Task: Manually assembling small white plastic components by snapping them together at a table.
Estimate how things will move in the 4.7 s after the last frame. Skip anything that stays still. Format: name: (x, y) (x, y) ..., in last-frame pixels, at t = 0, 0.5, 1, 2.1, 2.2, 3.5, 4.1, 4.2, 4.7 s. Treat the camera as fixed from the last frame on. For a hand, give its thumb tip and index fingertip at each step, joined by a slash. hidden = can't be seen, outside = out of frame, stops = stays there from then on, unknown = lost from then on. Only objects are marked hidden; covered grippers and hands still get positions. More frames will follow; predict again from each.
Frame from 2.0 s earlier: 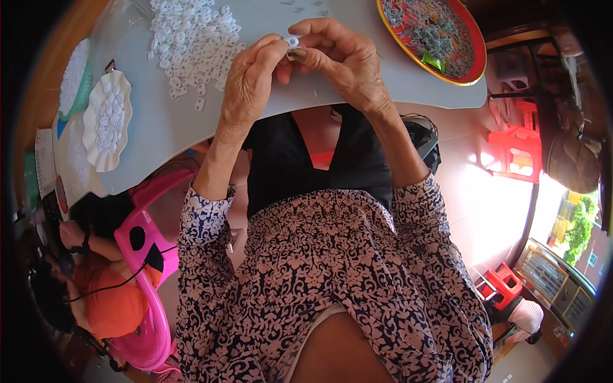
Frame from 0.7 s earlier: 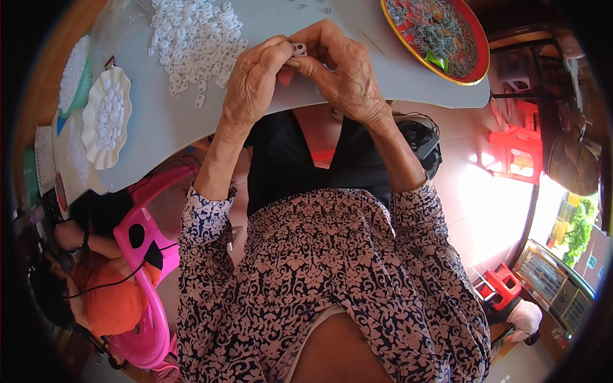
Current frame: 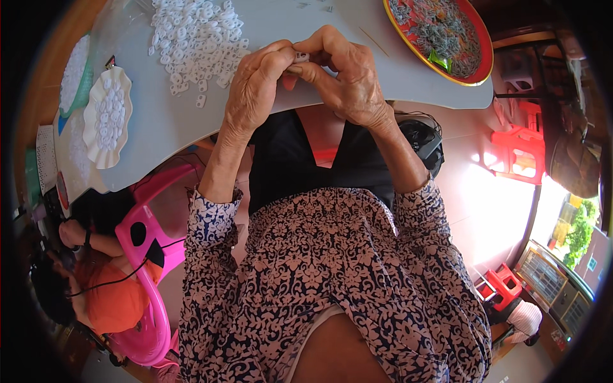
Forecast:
white plastic snap-together component: (301, 56) (299, 54) (302, 44) hidden hidden hidden hidden hidden hidden
left hand: (284, 48)/(288, 71) (282, 45)/(288, 68) (299, 49)/(297, 66) (313, 52)/(320, 71) (307, 47)/(319, 64) (229, 42)/(245, 48) (230, 45)/(248, 52) (233, 43)/(253, 49) (255, 40)/(267, 45)
right hand: (292, 70)/(307, 57) (294, 61)/(302, 52) (308, 46)/(304, 43) outside (194, 5)/outside (276, 22)/(263, 18) (278, 33)/(278, 27) (278, 31)/(277, 25) (283, 16)/(281, 20)

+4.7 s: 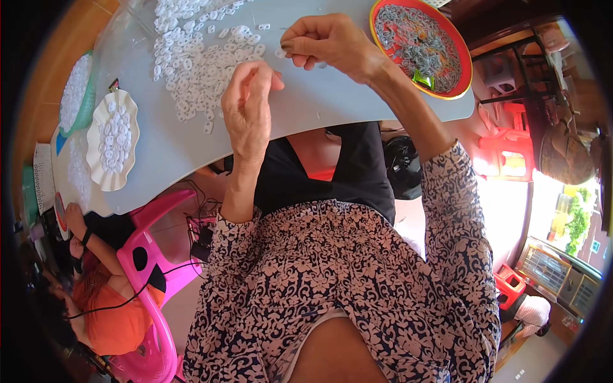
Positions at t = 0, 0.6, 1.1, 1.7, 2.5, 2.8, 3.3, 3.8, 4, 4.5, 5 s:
small white plastic plate with holes: (284, 52) (280, 65) (287, 71) (293, 75) (294, 75) (298, 78) (307, 83) (309, 86) (312, 87) (313, 85) (312, 82)
tiny metal spring: hidden hidden hidden hidden hidden (333, 61) (310, 72) (311, 76) (312, 77) (311, 78) hidden
left hand: (261, 69)/(272, 74) (284, 69)/(283, 68) (283, 71)/(288, 71) (287, 72)/(290, 75) (288, 76)/(292, 79) (289, 75)/(293, 79) (301, 78)/(302, 82) (305, 81)/(305, 86) (307, 82)/(308, 85) stops
right hand: (285, 46)/(283, 49) (290, 64)/(287, 64) (340, 45)/(337, 41) (339, 54)/(338, 53) (345, 66)/(345, 65) (342, 60)/(343, 54) (316, 71)/(309, 66) (317, 74)/(314, 57) (318, 76)/(316, 60) (315, 75)/(313, 79) (318, 70)/(315, 76)

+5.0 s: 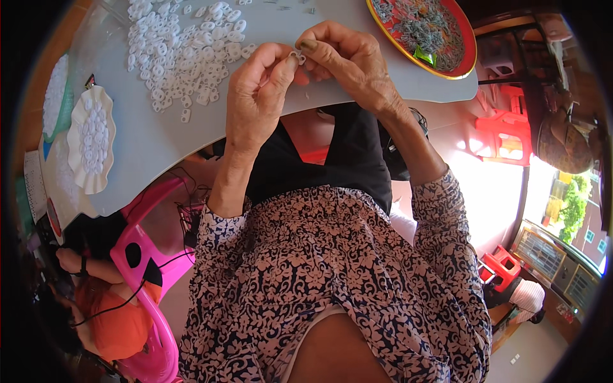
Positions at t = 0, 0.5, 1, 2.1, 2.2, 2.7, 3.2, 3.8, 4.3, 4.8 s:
small white plastic plate with holes: (300, 57) (290, 56) (302, 53) (330, 43) (326, 46) (310, 47) (307, 58) (308, 57) (304, 61) (309, 63)
white oval plastic cover: hidden hidden hidden (307, 53) (307, 54) (292, 38) (295, 46) (301, 44) (301, 53) (303, 56)
left hand: (294, 59)/(299, 59) (296, 59)/(302, 59) (223, 50)/(235, 31) (299, 53)/(296, 57) (302, 52)/(300, 55) (284, 34)/(296, 42) (292, 43)/(288, 54) (293, 41)/(296, 55) (289, 46)/(286, 59) (293, 49)/(290, 62)
right hand: (307, 44)/(303, 52) (301, 51)/(299, 54) (308, 47)/(304, 50) (325, 38)/(315, 43) (321, 41)/(313, 44) (312, 48)/(306, 44) (307, 57)/(304, 39) (310, 54)/(305, 36) (296, 68)/(299, 49) (296, 69)/(310, 54)

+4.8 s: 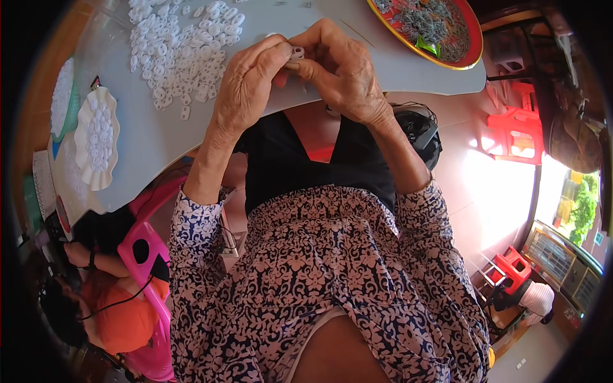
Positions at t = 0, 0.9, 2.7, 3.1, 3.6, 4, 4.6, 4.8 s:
small white plastic plate with holes: (296, 56) (294, 51) (265, 47) (265, 47) (265, 47) (265, 47) (268, 59) (269, 57)
white oval plastic cover: (297, 52) (296, 48) (269, 39) (264, 39) (262, 41) (261, 42) stops
left hand: (284, 45)/(284, 59) (284, 43)/(285, 62) (293, 75)/(291, 81) (296, 82)/(293, 82) (253, 44)/(255, 43) (258, 40)/(261, 40) (237, 63)/(241, 60) (241, 64)/(244, 61)
right hand: (289, 65)/(303, 50) (292, 61)/(294, 46) (304, 7)/(304, 1) (275, 39)/(274, 33) (267, 33)/(270, 42) (260, 33)/(271, 45) (276, 45)/(280, 38) (284, 49)/(285, 43)

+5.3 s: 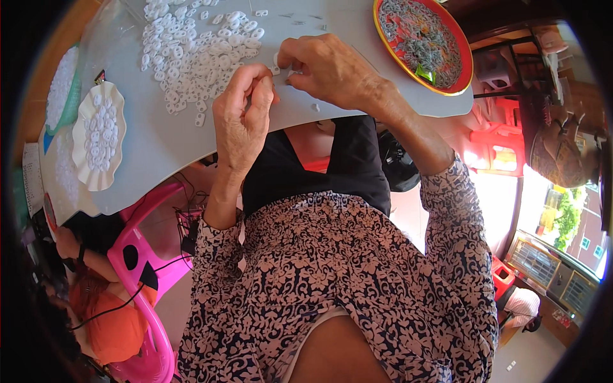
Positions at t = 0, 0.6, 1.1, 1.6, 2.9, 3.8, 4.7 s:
small white plastic plate with holes: (289, 77) (294, 74) (298, 72) (301, 76) (308, 71) (319, 71) (318, 83)
tiny metal spring: hidden hidden hidden (301, 24) (309, 68) (316, 66) (316, 76)
left hand: (267, 81)/(268, 75) (287, 78)/(284, 79) (294, 75)/(296, 80) (299, 82)/(298, 86) (299, 76)/(303, 77) (309, 74)/(312, 77) (311, 80)/(312, 94)
right hand: (296, 73)/(290, 62) (297, 62)/(291, 53) (303, 60)/(303, 63) (313, 16)/(312, 15) (318, 69)/(314, 66) (324, 65)/(319, 58) (323, 75)/(323, 62)

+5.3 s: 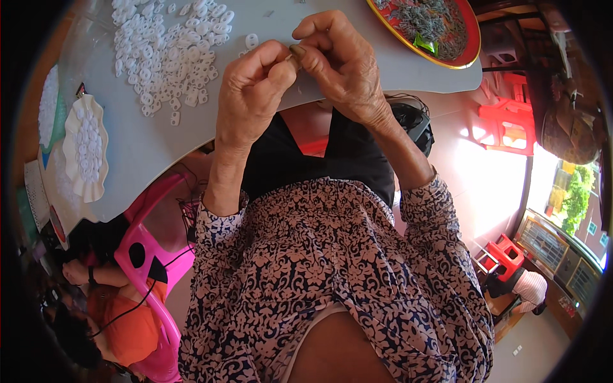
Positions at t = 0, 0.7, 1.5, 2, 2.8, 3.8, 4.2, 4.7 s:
small white plastic plate with holes: (291, 57) (295, 52) (287, 45) (297, 40) (309, 26) (296, 33) (294, 35) (298, 28)
white oval plastic cover: (251, 40) (251, 40) (251, 40) (252, 39) (286, 32) (287, 15) (289, 16) (299, 20)
left hand: (295, 62)/(298, 71) (296, 54)/(296, 64) (289, 52)/(292, 55) (240, 42)/(247, 26) (274, 33)/(279, 22) (273, 10)/(281, 6) (278, 10)/(281, 6) (289, 13)/(289, 12)
right hand: (298, 52)/(303, 35) (298, 40)/(300, 46) (296, 44)/(293, 50) (300, 45)/(296, 44) (311, 29)/(298, 26) (297, 33)/(302, 22) (299, 32)/(307, 14) (303, 31)/(308, 10)

